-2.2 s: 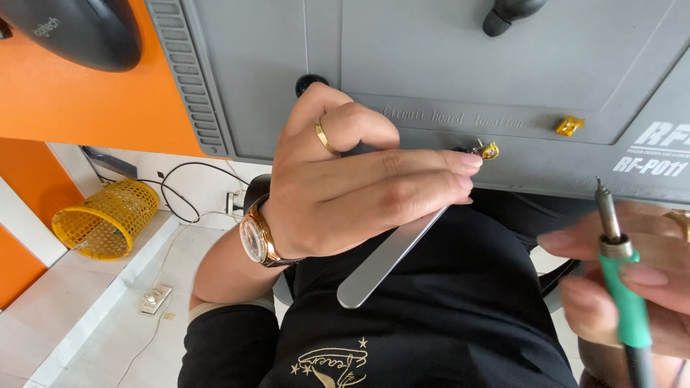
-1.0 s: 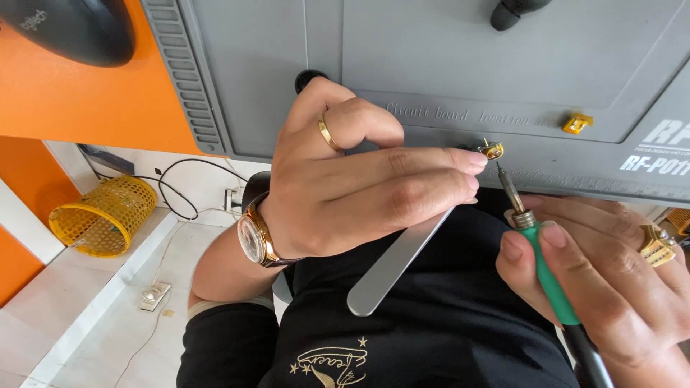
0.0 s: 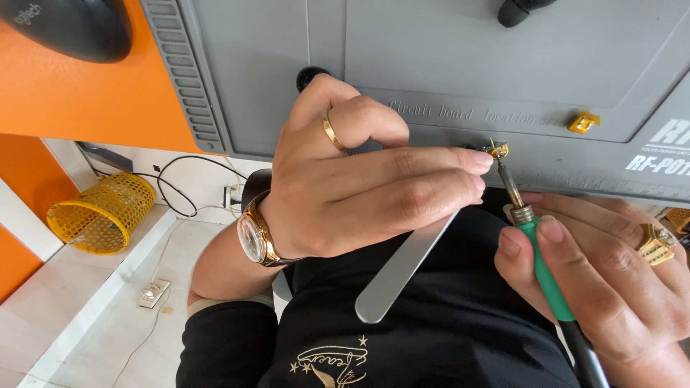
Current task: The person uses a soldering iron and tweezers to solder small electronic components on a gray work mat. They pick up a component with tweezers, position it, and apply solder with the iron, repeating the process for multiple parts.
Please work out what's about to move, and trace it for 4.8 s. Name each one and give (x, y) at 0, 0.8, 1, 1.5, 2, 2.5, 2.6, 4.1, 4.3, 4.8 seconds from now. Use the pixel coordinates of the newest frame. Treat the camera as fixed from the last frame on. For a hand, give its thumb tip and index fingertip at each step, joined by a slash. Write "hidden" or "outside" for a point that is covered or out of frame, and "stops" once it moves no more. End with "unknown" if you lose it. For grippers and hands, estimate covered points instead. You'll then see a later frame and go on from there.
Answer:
green-handled soldering iron: (547, 272) (548, 274) (548, 275) (555, 279) (551, 274) (556, 278) (556, 278) (592, 280) (611, 288) (584, 262)
left hand: (446, 169)/(467, 183) (441, 164)/(464, 183) (447, 166)/(465, 183) (442, 167)/(469, 180) (444, 167)/(465, 183) (445, 164)/(467, 183) (439, 163)/(465, 183) (438, 173)/(471, 181) (437, 162)/(471, 179) (442, 182)/(474, 176)
right hand: (512, 232)/(543, 229) (513, 234)/(544, 231) (512, 232)/(544, 231) (521, 239)/(553, 239) (516, 234)/(547, 234) (523, 240)/(554, 240) (523, 241)/(559, 241) (550, 245)/(586, 213) (580, 233)/(633, 241) (556, 240)/(525, 223)

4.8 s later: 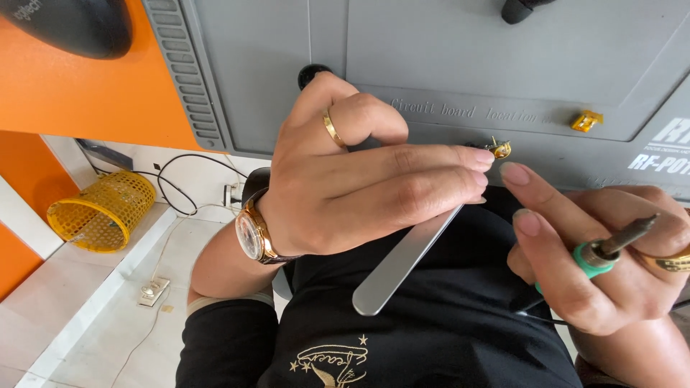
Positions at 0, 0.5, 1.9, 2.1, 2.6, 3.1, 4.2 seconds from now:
green-handled soldering iron: (588, 261) (567, 250) (570, 247) (578, 249) (625, 240) (614, 228) (608, 225)
silver metal tweezers: (422, 240) (421, 241) (424, 240) (420, 237) (408, 230) (410, 228) (408, 234)
left hand: (446, 180)/(477, 174) (447, 177)/(473, 175) (454, 176)/(484, 171) (452, 182)/(481, 172) (451, 170)/(480, 172) (445, 166)/(483, 169) (444, 166)/(475, 171)
right hand: (559, 238)/(528, 221) (549, 228)/(510, 211) (536, 225)/(513, 210) (545, 237)/(521, 215) (501, 178)/(562, 222) (510, 161)/(545, 212) (510, 159)/(539, 215)

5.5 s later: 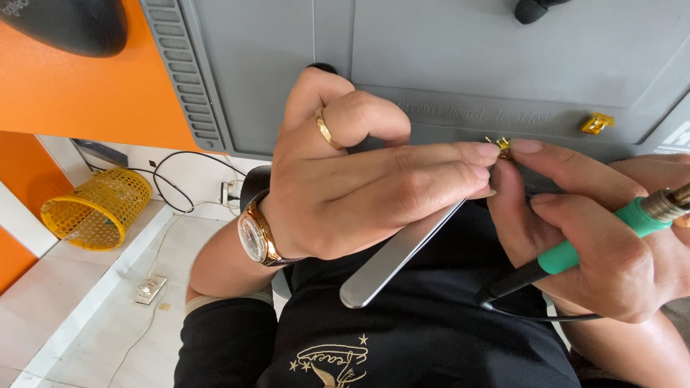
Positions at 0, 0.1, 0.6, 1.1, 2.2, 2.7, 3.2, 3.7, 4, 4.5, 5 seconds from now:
green-handled soldering iron: (623, 221) (624, 221) (636, 272) (592, 280) (584, 277) (576, 276) (574, 275) (574, 276) (572, 275) (564, 274) (582, 279)
silver metal tweezers: (415, 236) (416, 237) (416, 239) (413, 238) (408, 238) stops
left hand: (449, 174)/(482, 166) (452, 174)/(482, 167) (447, 165)/(481, 173) (448, 162)/(478, 172) (438, 162)/(470, 176) (435, 169)/(468, 175) (438, 170)/(465, 181) stops
right hand: (506, 156)/(553, 210) (506, 157)/(553, 207) (558, 254)/(562, 213) (612, 310)/(605, 263) (553, 242)/(589, 233) (545, 232)/(574, 240) (543, 232)/(571, 242) (547, 231)/(573, 239) (540, 231)/(569, 241) (533, 227)/(562, 243) (551, 238)/(582, 233)

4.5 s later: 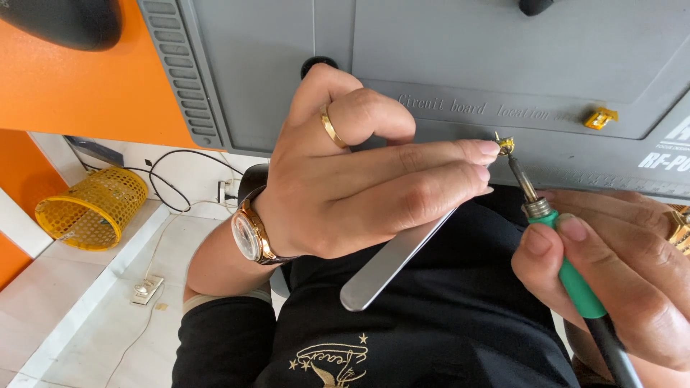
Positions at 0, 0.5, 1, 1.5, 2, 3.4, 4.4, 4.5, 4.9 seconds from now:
green-handled soldering iron: (569, 269) (587, 274) (576, 269) (573, 270) (583, 273) (576, 271) (580, 273) stops
right hand: (538, 223)/(567, 238) (556, 233)/(586, 228) (544, 225)/(574, 228) (538, 220)/(567, 236) (548, 230)/(579, 228) (544, 232)/(569, 223) (548, 230)/(572, 225) (551, 230)/(576, 228) (550, 230)/(576, 229)

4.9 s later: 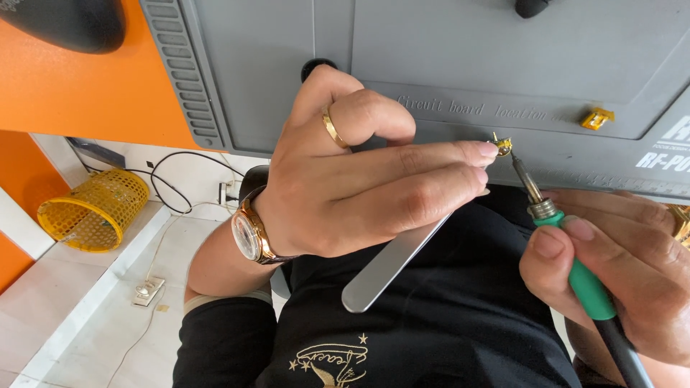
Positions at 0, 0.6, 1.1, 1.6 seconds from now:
green-handled soldering iron: (580, 272) (578, 271) (610, 275) (649, 276)
right hand: (547, 229)/(573, 228) (546, 232)/(570, 222) (574, 238)/(600, 218) (598, 265)/(619, 218)

